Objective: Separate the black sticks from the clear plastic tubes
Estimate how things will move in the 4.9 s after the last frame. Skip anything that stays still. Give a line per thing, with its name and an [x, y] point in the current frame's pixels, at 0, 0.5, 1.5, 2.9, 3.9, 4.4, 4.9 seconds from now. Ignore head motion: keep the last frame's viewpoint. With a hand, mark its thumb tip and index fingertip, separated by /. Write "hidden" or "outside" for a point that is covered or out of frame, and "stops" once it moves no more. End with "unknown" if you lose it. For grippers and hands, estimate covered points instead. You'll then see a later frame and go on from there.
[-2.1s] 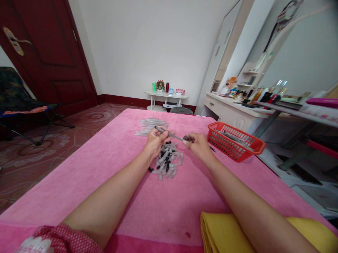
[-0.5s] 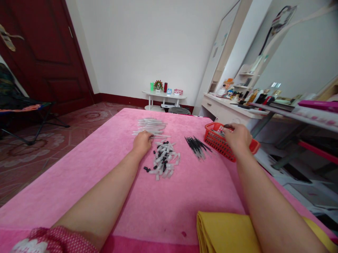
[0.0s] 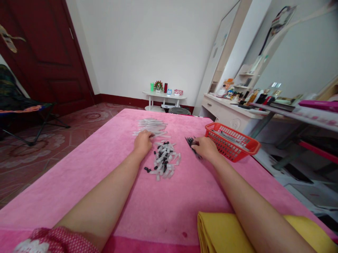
clear plastic pen tube: [157, 136] [158, 134] [160, 138] [157, 139] [154, 136] [142, 130] [160, 136]
left hand: [151, 138]/[154, 137] [154, 138]/[159, 136] [154, 142]/[161, 138] [153, 141]/[161, 141] [144, 124]/[148, 135] [140, 122]/[145, 133] [158, 130]/[157, 140]
right hand: [193, 146]/[193, 146] [193, 150]/[194, 150] [188, 144]/[185, 144] [165, 159]/[170, 158] [163, 151]/[163, 149] [148, 166]/[148, 166] [170, 142]/[169, 144]

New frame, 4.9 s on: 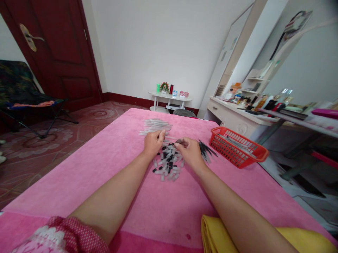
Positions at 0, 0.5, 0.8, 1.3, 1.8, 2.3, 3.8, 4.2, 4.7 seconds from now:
left hand: [164, 131]/[163, 141] [163, 131]/[162, 140] [164, 132]/[162, 141] [164, 132]/[163, 141] [164, 132]/[163, 141] [166, 134]/[164, 142] [170, 136]/[167, 143] stops
right hand: [176, 144]/[175, 145] [170, 160]/[167, 157] [169, 161]/[169, 159] [168, 158]/[166, 154] [167, 153]/[167, 151] [172, 147]/[172, 145] [173, 144]/[175, 150] [175, 144]/[175, 148] [174, 145]/[175, 150]

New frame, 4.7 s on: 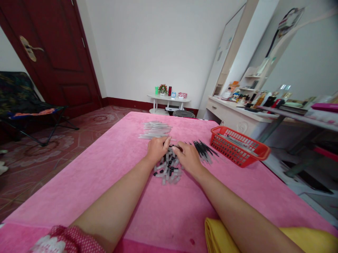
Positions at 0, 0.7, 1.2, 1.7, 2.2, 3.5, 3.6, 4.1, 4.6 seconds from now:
clear plastic pen tube: [171, 143] [171, 143] [150, 130] [154, 135] [159, 136] [171, 138] [172, 138] [177, 141] [233, 130]
small black pen plug: hidden [172, 146] [149, 122] [148, 123] [148, 132] [156, 134] [156, 135] [166, 136] hidden
left hand: [170, 138]/[168, 146] [171, 139]/[168, 148] [150, 125]/[157, 128] [153, 126]/[156, 128] [155, 129]/[156, 132] [168, 134]/[165, 137] [169, 134]/[165, 136] [180, 141]/[177, 140] [161, 143]/[163, 138]
right hand: [174, 147]/[175, 152] [173, 148]/[175, 154] [181, 171]/[180, 168] [183, 170]/[176, 167] [182, 142]/[183, 140] [184, 140]/[184, 140] [185, 140]/[186, 141] [182, 145]/[183, 148] [239, 132]/[237, 128]

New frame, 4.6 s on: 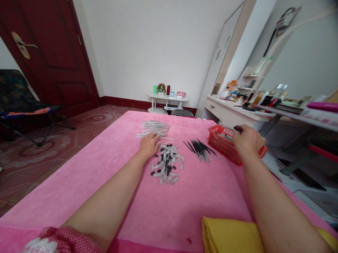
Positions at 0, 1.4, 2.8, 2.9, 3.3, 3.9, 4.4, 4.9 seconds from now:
clear plastic pen tube: hidden [164, 137] [152, 127] [153, 127] [161, 134] [173, 140] stops
clear plastic pen tube: hidden hidden hidden [131, 147] [117, 150] stops
left hand: [159, 142]/[161, 137] [158, 138]/[161, 137] [153, 132]/[154, 128] [154, 132]/[155, 129] [161, 138]/[164, 134] [164, 142]/[169, 139] stops
right hand: [236, 131]/[235, 127] [198, 139]/[194, 138] [175, 162]/[175, 162] [174, 166]/[174, 165] [178, 153]/[174, 154] [186, 141]/[185, 138] [186, 142]/[185, 139] [187, 142]/[184, 141]

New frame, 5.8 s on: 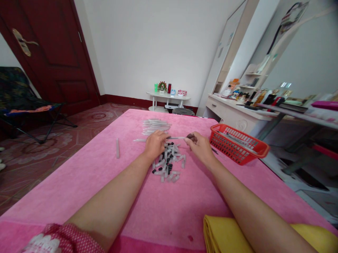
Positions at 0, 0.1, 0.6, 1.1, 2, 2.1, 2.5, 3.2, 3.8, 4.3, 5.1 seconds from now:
clear plastic pen tube: [174, 138] [174, 138] [174, 138] [174, 138] [173, 136] [173, 136] [173, 136] [166, 133] [166, 135] [170, 136] [204, 121]
small black pen plug: [187, 138] [188, 138] [188, 139] [187, 139] [184, 134] [184, 133] [183, 133] [168, 131] [152, 128] [154, 131] hidden
left hand: [166, 140]/[171, 138] [166, 139]/[171, 138] [166, 140]/[172, 139] [166, 141]/[172, 139] [164, 139]/[169, 136] [164, 139]/[170, 135] [164, 140]/[170, 136] [171, 133]/[166, 132] [174, 135]/[168, 134] [179, 138]/[170, 138] [145, 128]/[145, 125]
right hand: [187, 139]/[188, 142] [187, 140]/[188, 143] [188, 138]/[189, 144] [187, 138]/[189, 146] [182, 150]/[181, 150] [179, 155]/[176, 154] [177, 161]/[172, 158] [181, 142]/[183, 140] [181, 143]/[181, 141] [184, 142]/[184, 142] [210, 127]/[208, 127]

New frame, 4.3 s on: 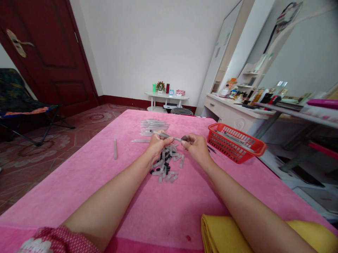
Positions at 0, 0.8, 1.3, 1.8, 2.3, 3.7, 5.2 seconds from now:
clear plastic pen tube: [168, 136] [201, 121] [234, 126] hidden hidden hidden hidden
clear plastic pen tube: [115, 149] [115, 149] [121, 145] [127, 142] [132, 139] [175, 143] [165, 137]
left hand: [176, 138]/[167, 138] [143, 128]/[143, 125] [126, 138]/[126, 136] [126, 136]/[125, 135] [130, 129]/[131, 124] [165, 136]/[171, 135] [162, 140]/[167, 136]
right hand: [181, 142]/[181, 142] [207, 127]/[205, 127] [239, 129]/[240, 129] [231, 127]/[231, 125] [202, 132]/[200, 132] [176, 147]/[178, 152] [194, 143]/[191, 142]

